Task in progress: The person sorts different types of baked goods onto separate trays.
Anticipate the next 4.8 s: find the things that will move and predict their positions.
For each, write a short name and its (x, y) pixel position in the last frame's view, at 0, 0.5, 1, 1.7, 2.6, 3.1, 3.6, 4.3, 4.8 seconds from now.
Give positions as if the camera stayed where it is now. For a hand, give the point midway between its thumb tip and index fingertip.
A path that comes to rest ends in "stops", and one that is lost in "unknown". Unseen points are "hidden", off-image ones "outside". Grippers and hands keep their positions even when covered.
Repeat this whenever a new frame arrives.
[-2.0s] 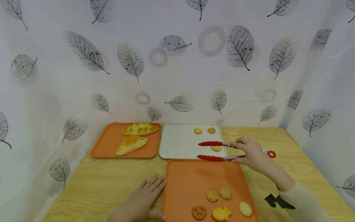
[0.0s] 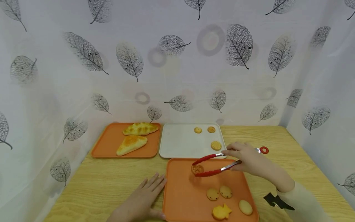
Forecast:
red-tipped metal tongs: (226, 161) (227, 142) (225, 141) (229, 147) (243, 182) (244, 186) (237, 178) (225, 149) (214, 132)
brown pretzel-shaped cookie: (197, 169) (201, 145) stops
round chocolate chip cookie: (213, 194) (213, 194) (213, 194) (213, 194) (213, 194) (213, 194) (208, 185) (198, 154) (190, 135)
right hand: (225, 163) (228, 144) (225, 143) (229, 148) (242, 184) (243, 188) (237, 180) (225, 150) (215, 133)

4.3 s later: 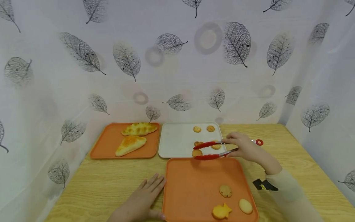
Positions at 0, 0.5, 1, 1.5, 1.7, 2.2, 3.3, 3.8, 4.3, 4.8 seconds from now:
red-tipped metal tongs: (224, 148) (213, 131) (206, 126) (206, 126) (206, 126) (209, 127) (241, 156) (256, 180) (260, 187) (259, 185)
round chocolate chip cookie: (197, 154) (189, 134) (185, 128) stops
right hand: (224, 149) (214, 133) (206, 127) (205, 127) (205, 126) (209, 128) (240, 158) (256, 182) (258, 190) (257, 188)

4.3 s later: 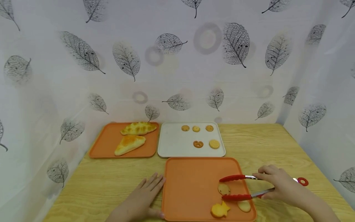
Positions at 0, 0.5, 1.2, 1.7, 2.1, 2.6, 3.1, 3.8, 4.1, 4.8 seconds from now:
red-tipped metal tongs: (258, 186) (258, 184) (245, 171) (231, 154) (217, 144) (209, 140) (208, 140) (218, 143) (229, 150) (252, 173)
round chocolate chip cookie: (224, 189) (223, 187) (213, 174) (202, 158) (191, 147) (186, 142) stops
right hand: (256, 189) (255, 187) (244, 173) (231, 156) (218, 145) (209, 140) (207, 140) (218, 145) (228, 153) (252, 176)

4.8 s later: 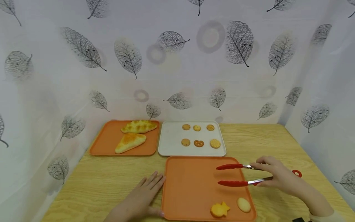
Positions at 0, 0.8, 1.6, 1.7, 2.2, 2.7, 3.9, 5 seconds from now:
red-tipped metal tongs: (253, 174) (252, 196) (247, 190) (245, 188) (237, 169) (224, 151) (194, 123) (192, 123)
yellow fish-shaped cookie: (220, 210) (220, 210) (216, 199) (215, 196) (208, 176) (196, 157) (175, 126) (172, 126)
right hand: (253, 177) (251, 199) (246, 193) (245, 190) (237, 171) (224, 153) (194, 125) (190, 124)

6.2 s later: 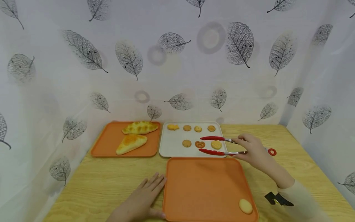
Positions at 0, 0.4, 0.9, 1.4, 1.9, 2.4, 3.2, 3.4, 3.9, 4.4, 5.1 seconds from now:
red-tipped metal tongs: (232, 147) (250, 158) (265, 178) (277, 195) (284, 202) (280, 198) (249, 176) (240, 168) (221, 153) (202, 137) (192, 138)
pale oval cookie: (246, 206) (246, 206) (246, 206) (246, 206) (246, 206) (242, 202) (219, 182) (211, 174) (194, 159) (178, 142) (171, 143)
right hand: (232, 149) (249, 161) (265, 182) (276, 198) (282, 206) (278, 202) (248, 178) (240, 170) (221, 154) (203, 140) (191, 139)

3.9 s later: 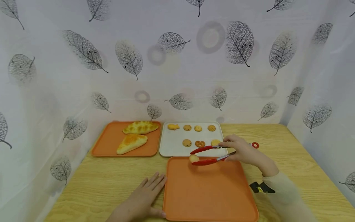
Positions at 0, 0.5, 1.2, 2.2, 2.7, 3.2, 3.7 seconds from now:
red-tipped metal tongs: (221, 152) (202, 137) (192, 138) (225, 143) (252, 145) (265, 148) (269, 150)
pale oval cookie: (194, 158) (178, 142) (171, 143) stops
right hand: (221, 154) (203, 139) (192, 139) (225, 145) (250, 146) (264, 149) (269, 151)

